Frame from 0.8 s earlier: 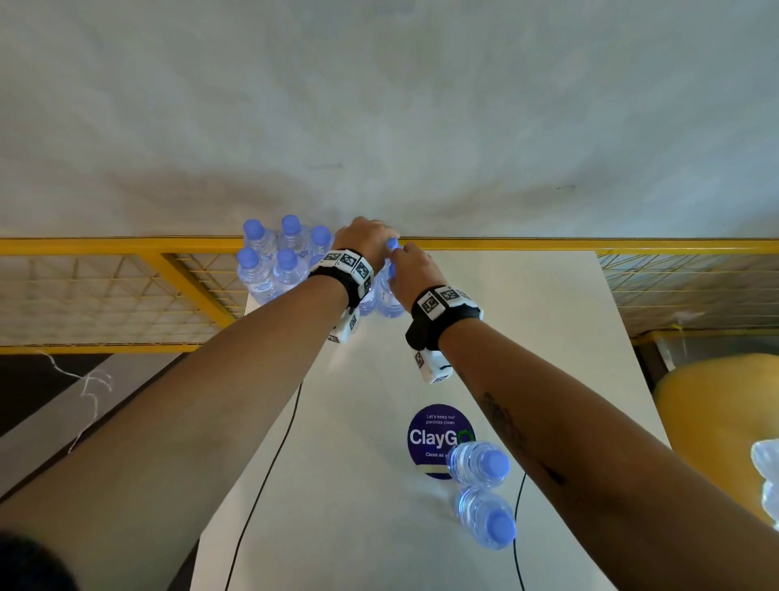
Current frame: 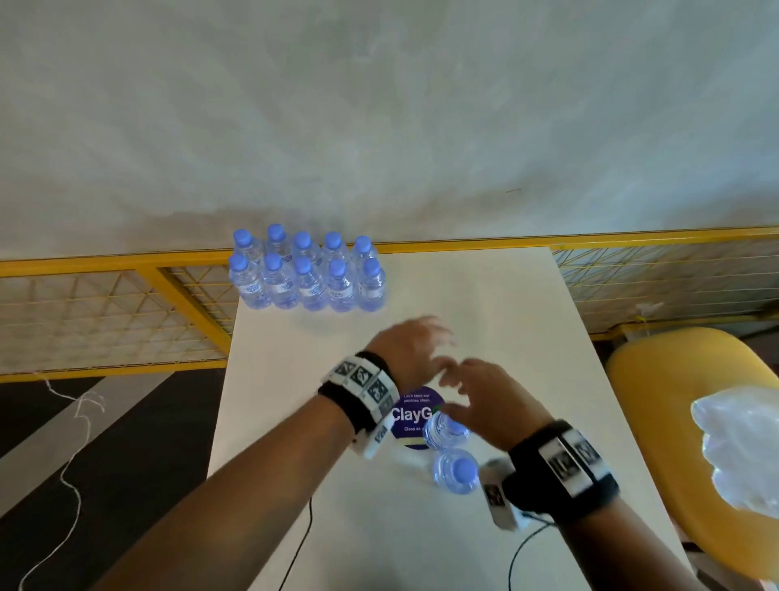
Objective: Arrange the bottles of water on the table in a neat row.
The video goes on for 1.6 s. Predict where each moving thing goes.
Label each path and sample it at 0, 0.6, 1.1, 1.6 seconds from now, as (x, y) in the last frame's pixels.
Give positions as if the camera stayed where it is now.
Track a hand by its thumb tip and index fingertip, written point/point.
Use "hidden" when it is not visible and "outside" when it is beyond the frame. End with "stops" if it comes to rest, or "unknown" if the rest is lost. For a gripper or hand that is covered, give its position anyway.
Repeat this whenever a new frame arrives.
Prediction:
clear water bottle with blue cap: (447, 430) (453, 416) (415, 271) (396, 267)
clear water bottle with blue cap: (456, 470) (458, 475) (465, 455) (452, 407)
left hand: (452, 360)/(452, 345) (458, 411)/(453, 397) (416, 258)/(417, 254) (396, 252)/(398, 248)
right hand: (444, 410)/(440, 386) (466, 486)/(458, 465) (470, 468)/(467, 449) (457, 417)/(456, 399)

